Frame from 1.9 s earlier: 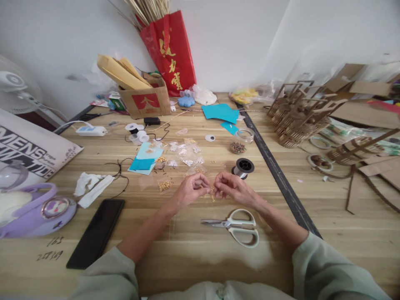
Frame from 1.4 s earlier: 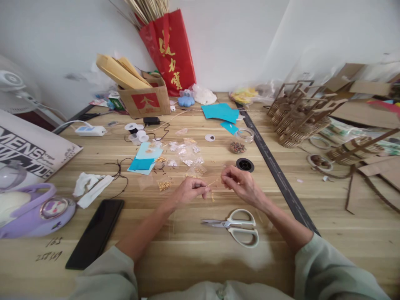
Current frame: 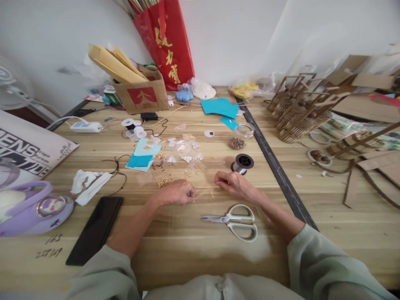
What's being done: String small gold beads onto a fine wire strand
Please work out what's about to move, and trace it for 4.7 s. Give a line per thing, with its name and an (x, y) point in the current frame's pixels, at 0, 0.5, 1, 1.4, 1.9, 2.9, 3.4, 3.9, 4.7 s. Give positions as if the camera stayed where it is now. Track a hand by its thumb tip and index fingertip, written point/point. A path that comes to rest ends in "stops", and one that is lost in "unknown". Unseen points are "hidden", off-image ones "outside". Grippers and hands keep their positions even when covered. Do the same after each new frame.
left hand: (191, 201)/(190, 205) (194, 205)/(192, 205) (209, 186)/(210, 184) (214, 191)/(211, 193) (211, 186)/(207, 187) (214, 195)/(207, 195) (215, 192)/(209, 192) (213, 194)/(210, 194) (214, 193)/(210, 196)
right hand: (219, 183)/(218, 186) (216, 187)/(215, 190) (216, 188)/(214, 190) (214, 188)/(212, 190) (214, 185)/(212, 184) (212, 191)/(209, 193) stops

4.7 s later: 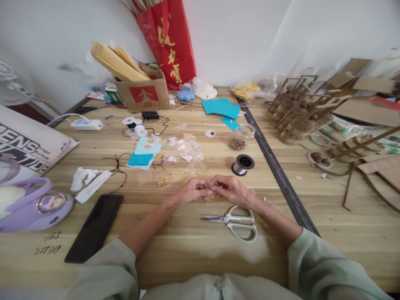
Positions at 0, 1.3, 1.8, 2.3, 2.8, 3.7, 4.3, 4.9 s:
left hand: (215, 193)/(210, 196) (213, 187)/(209, 190) (211, 185)/(208, 190) (212, 186)/(208, 190) (212, 187)/(209, 191) (211, 185)/(207, 190) (211, 187)/(208, 189) (212, 186)/(210, 188)
right hand: (212, 190)/(210, 190) (212, 192)/(214, 192) (215, 181)/(213, 174) (214, 186)/(207, 184) (214, 187)/(210, 188) (213, 188)/(212, 190) stops

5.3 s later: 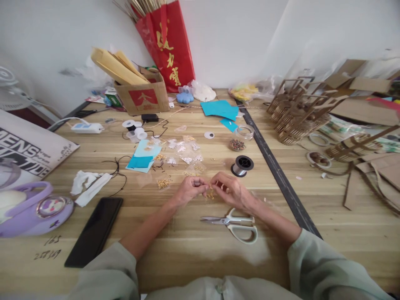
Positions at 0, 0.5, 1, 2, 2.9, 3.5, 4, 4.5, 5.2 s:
right hand: (214, 186)/(212, 187) (210, 185)/(209, 186) (210, 185)/(210, 188) (210, 184)/(212, 187) (212, 182)/(213, 185) (213, 181)/(214, 185) (212, 184)/(212, 188) (212, 186)/(211, 189) (214, 193)/(210, 195)

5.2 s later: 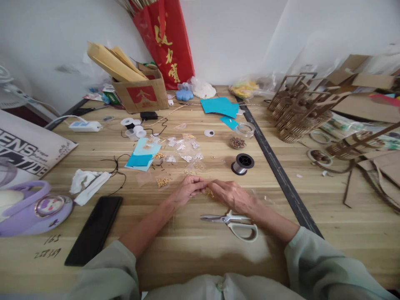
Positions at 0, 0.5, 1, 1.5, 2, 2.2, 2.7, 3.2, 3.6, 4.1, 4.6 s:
right hand: (215, 192)/(210, 194) (214, 193)/(208, 191) (211, 182)/(209, 184) (210, 185)/(210, 186) (210, 185)/(210, 187) (210, 185)/(211, 187) (215, 178)/(215, 180) (214, 178)/(214, 181) (212, 180)/(214, 183) (210, 186)/(213, 186) (214, 180)/(215, 182)

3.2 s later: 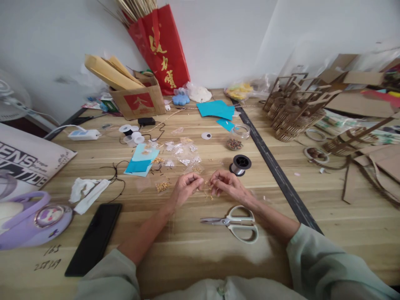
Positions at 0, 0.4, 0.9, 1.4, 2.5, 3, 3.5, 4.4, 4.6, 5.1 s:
left hand: (205, 180)/(202, 185) (205, 180)/(200, 187) (208, 187)/(202, 192) (205, 184)/(202, 188) (205, 181)/(206, 188) (210, 185)/(207, 193) (210, 185)/(207, 193) (206, 180)/(205, 188) stops
right hand: (211, 181)/(212, 183) (210, 183)/(212, 185) (208, 189)/(211, 189) (211, 183)/(213, 184) (206, 190)/(211, 194) (210, 194)/(212, 197) (211, 195)/(212, 197) (210, 194)/(213, 198) (211, 195)/(213, 199) (211, 193)/(212, 196)

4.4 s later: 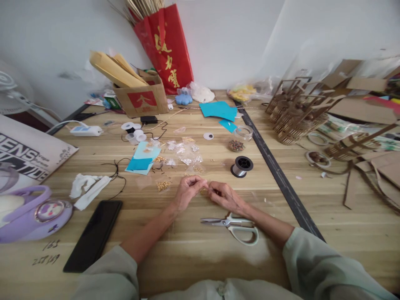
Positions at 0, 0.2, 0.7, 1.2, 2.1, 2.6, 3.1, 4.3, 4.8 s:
left hand: (208, 180)/(207, 188) (207, 180)/(207, 188) (205, 179)/(206, 187) (207, 180)/(208, 187) (207, 179)/(206, 186) (211, 191)/(212, 196) (209, 190)/(207, 192) (204, 191)/(199, 195) (198, 197)/(195, 199)
right hand: (211, 194)/(214, 198) (212, 195)/(214, 199) (212, 193)/(213, 196) (208, 196)/(206, 181) (209, 189)/(208, 188) (219, 174)/(218, 175) (220, 172)/(220, 173) (219, 175)/(219, 175) (216, 179)/(215, 179)

